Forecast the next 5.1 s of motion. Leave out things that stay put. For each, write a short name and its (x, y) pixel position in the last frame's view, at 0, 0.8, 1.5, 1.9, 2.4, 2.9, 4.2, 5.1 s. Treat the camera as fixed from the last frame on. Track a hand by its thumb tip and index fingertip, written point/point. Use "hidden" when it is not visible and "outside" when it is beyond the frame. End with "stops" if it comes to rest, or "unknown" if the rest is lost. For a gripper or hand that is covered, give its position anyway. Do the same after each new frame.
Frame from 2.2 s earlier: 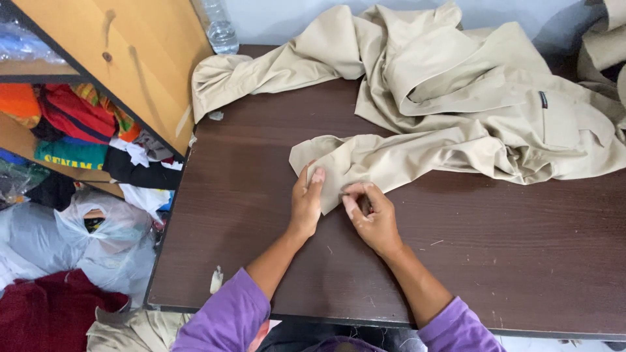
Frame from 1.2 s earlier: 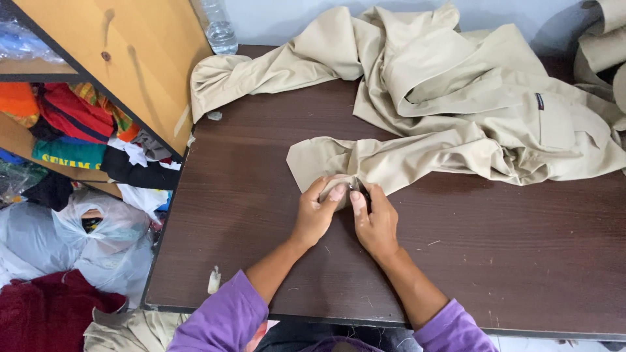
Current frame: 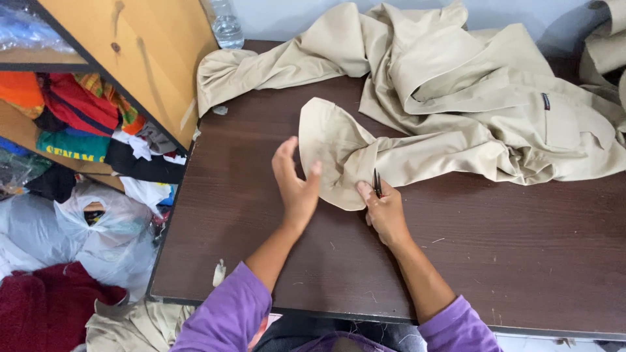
small black thread snips: (378, 186) (390, 186) (392, 179) (385, 185) (352, 215) (368, 188) (366, 189) (356, 215)
left hand: (318, 162)/(295, 139) (299, 143)/(312, 152) (331, 166)/(331, 159) (338, 169)/(337, 163) (331, 167)/(327, 161) (338, 169)/(331, 162) (338, 167)/(333, 161) (343, 173)/(338, 166)
right hand: (360, 184)/(359, 189) (371, 177)/(369, 184) (364, 176)/(371, 178) (358, 181)/(361, 170) (336, 209)/(335, 206) (352, 178)/(355, 174) (353, 192)/(361, 191) (338, 211)/(343, 206)

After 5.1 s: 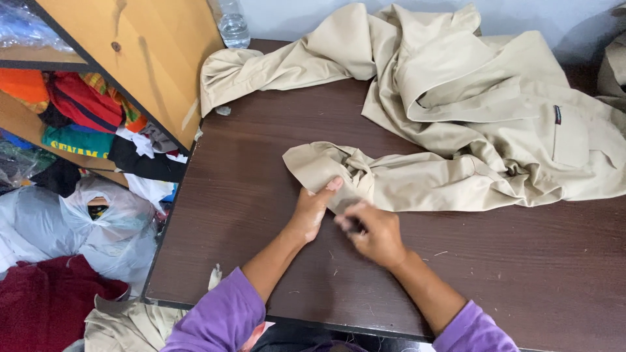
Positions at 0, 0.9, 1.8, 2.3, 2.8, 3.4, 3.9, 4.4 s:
small black thread snips: (356, 226) (373, 200) (368, 198) (373, 191) (377, 197) (378, 197) (374, 207) (384, 209)
left hand: (344, 180)/(340, 173) (341, 177)/(340, 170) (344, 180)/(341, 172) (355, 185)/(348, 193) (366, 190)/(356, 195) (367, 195)/(357, 193) (340, 174)/(332, 168) (323, 169)/(320, 169)
right hand: (337, 220)/(343, 215) (360, 200)/(370, 195) (357, 200)/(366, 193) (365, 200)/(375, 192) (365, 200)/(370, 199) (367, 196)/(370, 199) (355, 209)/(363, 196) (355, 211)/(359, 207)

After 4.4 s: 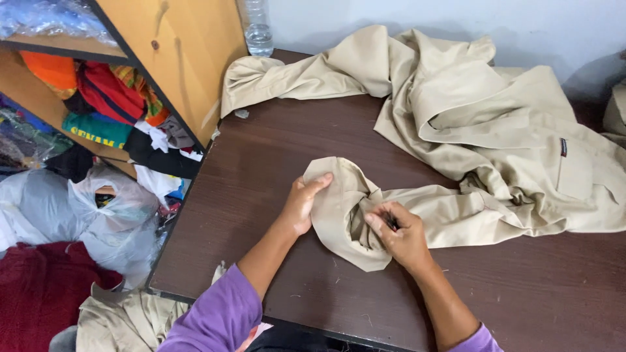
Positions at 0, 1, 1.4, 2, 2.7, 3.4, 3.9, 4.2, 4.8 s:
small black thread snips: (390, 221) (355, 232) (376, 245) (380, 234) (383, 232) (359, 269) (381, 230) (376, 243) (391, 239)
left hand: (333, 177)/(330, 178) (334, 179)/(332, 181) (347, 193)/(341, 200) (367, 210)/(358, 210) (367, 207)/(358, 207) (356, 195)/(344, 201) (361, 202)/(352, 203) (362, 199)/(352, 201) (366, 207)/(356, 208)
right hand: (363, 220)/(366, 217) (360, 235)/(364, 225) (362, 230)/(361, 225) (375, 216)/(375, 217) (376, 213)/(375, 213) (343, 254)/(351, 262) (372, 214)/(372, 213) (361, 231)/(363, 231) (381, 222)/(379, 220)

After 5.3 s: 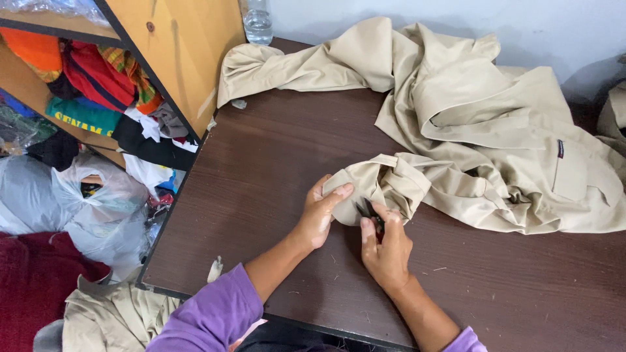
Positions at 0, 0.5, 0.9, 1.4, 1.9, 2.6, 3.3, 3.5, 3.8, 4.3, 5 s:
small black thread snips: (373, 217) (373, 207) (370, 205) (372, 205) (387, 229) (411, 218) (388, 230) (383, 228) (408, 223) (405, 222) (391, 228)
left hand: (354, 184)/(341, 187) (356, 188)/(345, 191) (360, 193)/(348, 195) (359, 194)/(349, 194) (364, 198)/(355, 200) (358, 201)/(360, 199) (363, 202)/(367, 200) (364, 202)/(365, 200) (357, 203)/(358, 201) (366, 206)/(369, 205) (359, 198)/(362, 194)
right hand: (370, 217)/(377, 204) (374, 213)/(375, 202) (372, 213)/(374, 201) (374, 211)/(375, 201) (365, 215)/(379, 204) (399, 196)/(403, 185) (377, 219)/(379, 212) (377, 220)/(382, 218) (389, 212)/(389, 209) (387, 211)/(385, 209) (378, 221)/(380, 213)

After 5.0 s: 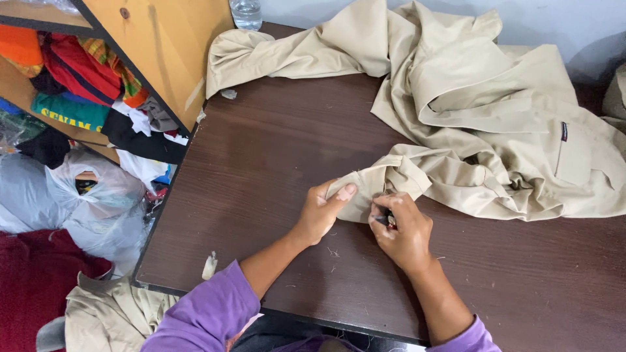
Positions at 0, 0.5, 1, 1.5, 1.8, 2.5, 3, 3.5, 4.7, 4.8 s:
beige long-sleeved shirt: (466, 119) (465, 119) (464, 120) (467, 120) (467, 119) (471, 121) (469, 119) (468, 118) (498, 113) (485, 112)
small black thread snips: (387, 219) (382, 224) (409, 231) (379, 221) (352, 249) (373, 262) (405, 206) (428, 186) (415, 202) (416, 201)
left hand: (355, 188)/(357, 184) (349, 182)/(353, 178) (345, 177)/(349, 174) (359, 188)/(360, 180) (346, 178)/(348, 176) (346, 178)/(352, 180) (342, 172)/(342, 171) (325, 158)/(326, 160) (325, 166)/(318, 156) (316, 161)/(308, 161)
right hand: (374, 212)/(376, 204) (365, 222)/(364, 211) (388, 230)/(392, 242) (370, 210)/(375, 210) (340, 244)/(351, 244) (364, 270)/(377, 269) (377, 194)/(396, 192) (410, 183)/(412, 177) (396, 208)/(397, 185) (405, 200)/(404, 180)

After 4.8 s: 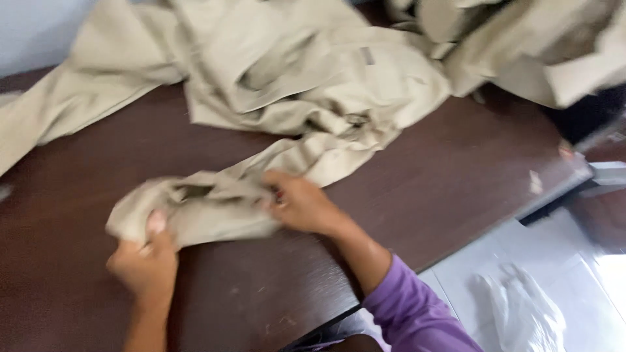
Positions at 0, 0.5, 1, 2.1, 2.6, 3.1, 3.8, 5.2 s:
beige long-sleeved shirt: (289, 78) (271, 90) (274, 88) (269, 94) (258, 101) (261, 102) (266, 99) (258, 103)
small black thread snips: (278, 196) (275, 180) (265, 182) (242, 271) (294, 168) (243, 206) hidden (245, 211)
left hand: (155, 217)/(149, 219) (148, 214)/(157, 224) (188, 221)/(169, 207) (88, 232)/(80, 214) (75, 237)/(54, 216) (107, 223)/(97, 203) (211, 226)/(210, 214) (201, 219)/(198, 210)
right hand: (266, 202)/(256, 183) (254, 203)/(251, 187) (239, 190)/(248, 191) (224, 273)/(233, 276) (271, 164)/(266, 163) (227, 209)/(219, 188) (238, 198)/(238, 210) (236, 214)/(241, 209)

